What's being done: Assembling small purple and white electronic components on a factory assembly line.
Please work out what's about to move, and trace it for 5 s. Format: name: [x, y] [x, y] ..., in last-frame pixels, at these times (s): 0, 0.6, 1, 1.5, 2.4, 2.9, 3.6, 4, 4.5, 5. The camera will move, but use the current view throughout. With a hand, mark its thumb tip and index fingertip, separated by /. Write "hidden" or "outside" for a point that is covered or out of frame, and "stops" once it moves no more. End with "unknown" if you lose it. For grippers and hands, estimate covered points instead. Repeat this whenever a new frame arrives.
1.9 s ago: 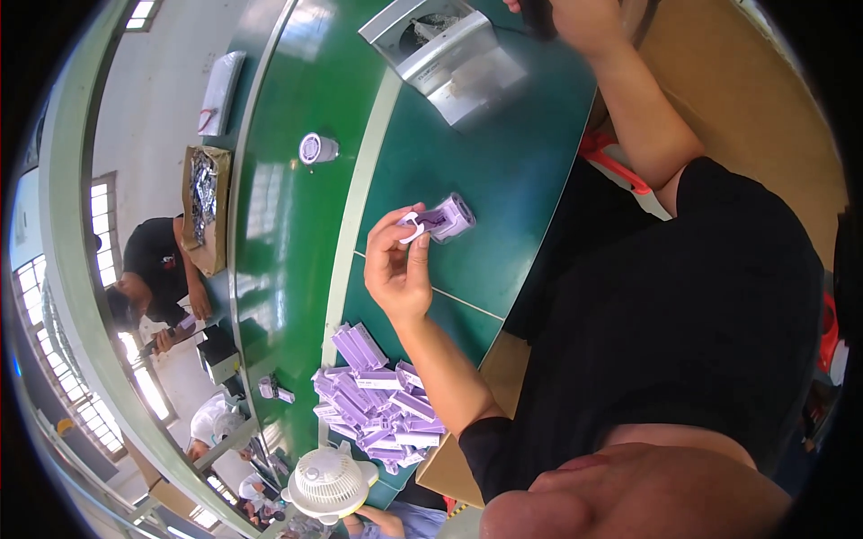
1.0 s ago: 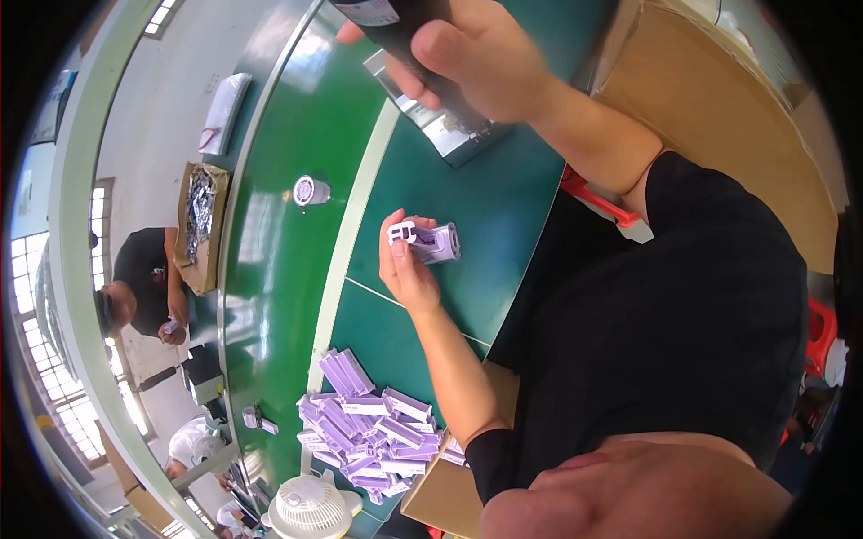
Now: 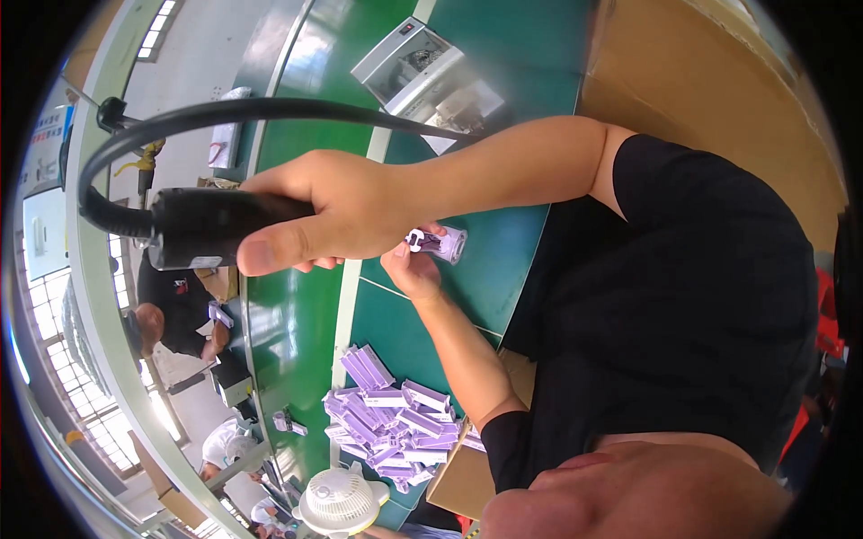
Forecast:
black electric screwdriver: [256, 226] [269, 217] [280, 243] [258, 96] outside [494, 48] stops
purple mini fan body with handle: [440, 243] [441, 242] [447, 243] [439, 234] [289, 207] stops
purple cylindrical fan head: [319, 185] [319, 185] [319, 185] [319, 185] [303, 256] [372, 250] [418, 253] [423, 247] stops
purple and white fan handle shell: [376, 365] [376, 365] [376, 365] [376, 365] [376, 365] [376, 365] [375, 359] [387, 322] [411, 294] [413, 291]
left hand: [398, 243]/[416, 217] [396, 245]/[419, 229] [398, 245]/[416, 221] [405, 237]/[418, 208] [318, 235]/[282, 254] [407, 247]/[370, 234] [382, 361]/[368, 361] [379, 324]/[355, 324] [396, 298]/[394, 295] [397, 296]/[396, 291]
right hand: [236, 273]/[270, 260] [262, 253]/[289, 250] [289, 280]/[293, 264] [268, 72]/[230, 174] outside [446, 222]/[421, 190] [450, 259]/[432, 251] [446, 264]/[440, 260] [448, 267]/[444, 263] [452, 272]/[449, 266]

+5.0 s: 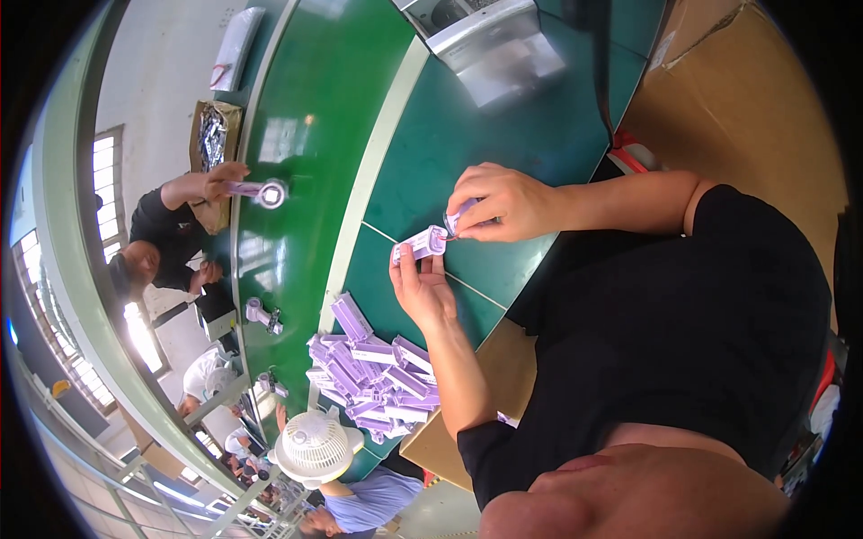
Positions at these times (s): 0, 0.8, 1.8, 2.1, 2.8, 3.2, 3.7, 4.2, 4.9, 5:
black electric screwdriver: [583, 11] [583, 11] [583, 11] [583, 11] [583, 11] [583, 11] [583, 11] outside outside outside
purple cylindrical fan head: [461, 217] [474, 211] [510, 198] [513, 194] [516, 199] [516, 198] [527, 214] [528, 230] [515, 240] [511, 241]
purple and white fan handle shell: [419, 245] [423, 247] [450, 224] [452, 223] [449, 218] [448, 219] [449, 209] [444, 186] [458, 170] [455, 171]
left hand: [401, 248]/[400, 242] [409, 265]/[372, 248] [432, 242]/[419, 219] [434, 242]/[422, 216] [430, 234]/[415, 207] [428, 236]/[415, 209] [431, 220]/[422, 188] [418, 177]/[425, 140] [425, 154]/[452, 129] [423, 155]/[451, 130]
right hand: [469, 235]/[467, 228] [475, 230]/[464, 217] [480, 229]/[448, 197] [477, 230]/[447, 196] [480, 231]/[449, 194] [480, 231]/[448, 193] [611, 34]/outside unknown

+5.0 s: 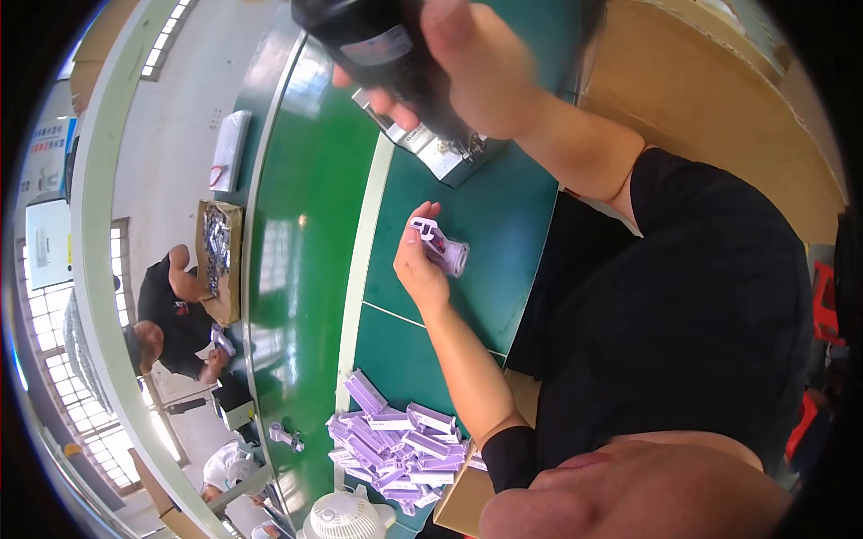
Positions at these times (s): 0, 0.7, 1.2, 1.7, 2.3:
black electric screwdriver: [391, 61] [369, 74] [281, 76] [271, 175] [291, 213]
purple and white fan handle shell: [433, 239] [434, 239] [430, 245] [428, 247] [430, 258]
left hand: [403, 229]/[425, 205] [404, 230]/[425, 206] [403, 233]/[422, 208] [400, 239]/[420, 215] [395, 255]/[410, 227]
right hand: [403, 8]/[349, 91] outside/[319, 104] outside/[226, 118] [229, 120]/[265, 217] [264, 185]/[294, 243]

